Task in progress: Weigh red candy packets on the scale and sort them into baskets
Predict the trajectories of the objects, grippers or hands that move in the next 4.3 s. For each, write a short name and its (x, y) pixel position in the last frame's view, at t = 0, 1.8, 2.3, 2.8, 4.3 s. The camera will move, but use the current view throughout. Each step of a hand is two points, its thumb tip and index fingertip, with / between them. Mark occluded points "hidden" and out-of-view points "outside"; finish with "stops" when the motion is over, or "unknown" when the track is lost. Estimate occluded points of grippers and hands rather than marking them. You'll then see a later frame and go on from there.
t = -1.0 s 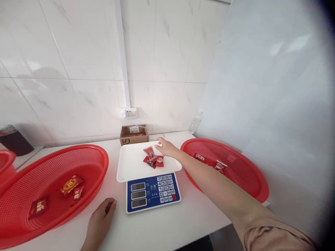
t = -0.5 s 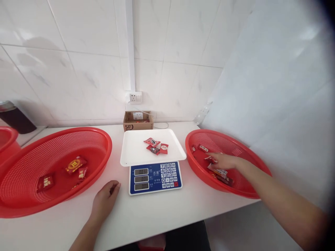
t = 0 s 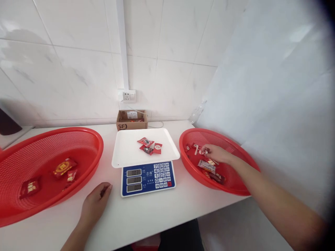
red and yellow candy packet: hidden hidden hidden (210, 138) (153, 149)

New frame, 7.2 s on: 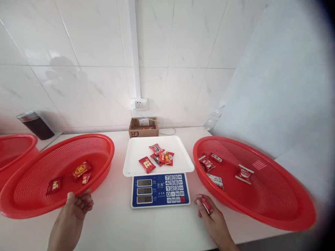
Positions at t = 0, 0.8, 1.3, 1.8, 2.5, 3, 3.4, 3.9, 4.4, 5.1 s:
red plastic basket: (14, 155) (14, 155) (37, 161) (67, 169) (72, 174) stops
red candy packet with black and white lettering: (155, 149) (155, 149) (155, 149) (155, 149) (155, 149) (155, 149) (147, 142) (73, 177) stops
red candy packet with dark print: (156, 159) (156, 159) (156, 159) (156, 159) (156, 159) (156, 159) (156, 159) (156, 159) (166, 159) hidden
red candy packet with round white logo: (170, 158) (170, 158) (170, 158) (170, 158) (170, 158) (170, 158) (170, 158) (170, 158) (169, 153) (134, 161)
red and yellow candy packet: (165, 158) (165, 158) (165, 158) (165, 158) (165, 158) (165, 158) (165, 158) (165, 158) (168, 156) (127, 164)
red candy packet with gold label: (147, 165) (147, 165) (147, 165) (147, 165) (145, 156) (89, 178) stops
left hand: (73, 191)/(86, 193) (71, 173)/(69, 164) unknown
right hand: (198, 201)/(196, 199) (197, 199)/(195, 197) (197, 199)/(195, 196) (197, 201)/(195, 196) (198, 201)/(195, 195) (198, 201)/(195, 195) (199, 201)/(196, 196) (198, 200)/(195, 195) (199, 202)/(195, 196) (204, 204)/(203, 201)

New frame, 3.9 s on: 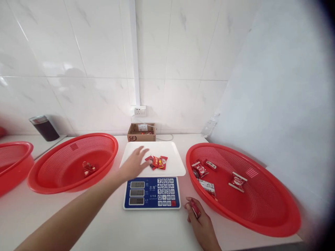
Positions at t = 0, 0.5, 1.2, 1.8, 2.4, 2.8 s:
red candy packet with dark print: (150, 161) (160, 163) hidden hidden hidden hidden
red candy packet with round white logo: (164, 162) (163, 157) (128, 164) (98, 169) stops
red and yellow candy packet: (158, 162) (161, 160) (122, 166) (88, 171) stops
dark red candy bar packet: (195, 208) (195, 209) (200, 213) (151, 166) stops
left hand: (149, 159)/(147, 149) (163, 161)/(163, 154) (107, 155)/(103, 142) (107, 179)/(106, 174) (111, 180)/(111, 181) (111, 181)/(112, 181)
right hand: (187, 204)/(186, 200) (187, 205)/(186, 200) (191, 207)/(193, 205) (165, 167)/(164, 152) unknown

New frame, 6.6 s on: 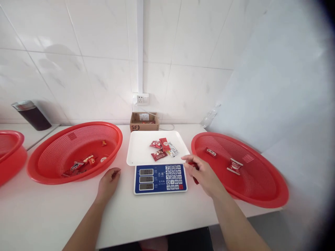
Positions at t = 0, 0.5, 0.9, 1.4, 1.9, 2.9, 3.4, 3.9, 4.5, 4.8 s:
red and black candy packet: (194, 167) (180, 173) (166, 156) (166, 156) (166, 156) (166, 156) (163, 157) (166, 156) (200, 185) (199, 183)
right hand: (184, 164)/(181, 160) (180, 173)/(181, 163) (173, 158)/(172, 148) (195, 178)/(191, 172) (198, 175)/(197, 166) (176, 168)/(172, 161) (166, 158)/(158, 154) (165, 158)/(162, 156) (204, 184)/(196, 180) (199, 183)/(194, 181)

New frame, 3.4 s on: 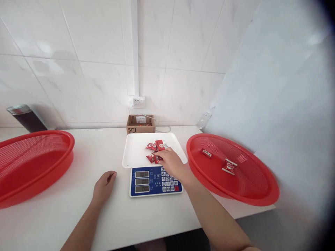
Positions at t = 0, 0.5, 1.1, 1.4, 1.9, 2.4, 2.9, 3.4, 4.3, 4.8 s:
dark red candy bar packet: (152, 158) (152, 158) (152, 158) (152, 158) (152, 158) (152, 158) (152, 158) (152, 158) (159, 156) (154, 159)
flat red packet with small emblem: (160, 145) (160, 145) (160, 145) (160, 145) (160, 145) (160, 145) (161, 146) (161, 140) (164, 138) (160, 142)
red and black candy packet: (158, 158) (161, 157) (194, 185) stops
left hand: (115, 173)/(116, 174) (116, 174)/(116, 174) (116, 174)/(116, 174) (115, 174)/(116, 174) (117, 173)/(116, 173) (117, 166)/(114, 167) (161, 149)/(165, 146) (156, 144)/(158, 142) (167, 150)/(166, 141) (167, 151)/(165, 145)
right hand: (161, 160)/(153, 156) (161, 159)/(157, 157) (198, 184)/(190, 180) (194, 184)/(189, 182) (192, 184)/(186, 184) (192, 187)/(185, 189) (192, 185)/(186, 182) (192, 185)/(187, 183) stops

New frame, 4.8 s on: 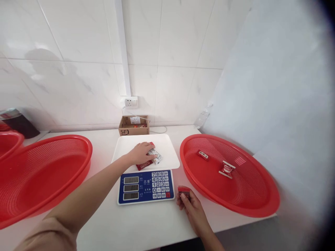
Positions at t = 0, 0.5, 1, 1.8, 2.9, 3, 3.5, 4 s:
left hand: (158, 156)/(157, 148) (97, 174)/(102, 173) (103, 185)/(106, 188) (111, 184)/(113, 187) (147, 176)/(148, 171) (147, 176)/(148, 172) (139, 162)/(140, 162) (94, 174)/(101, 176)

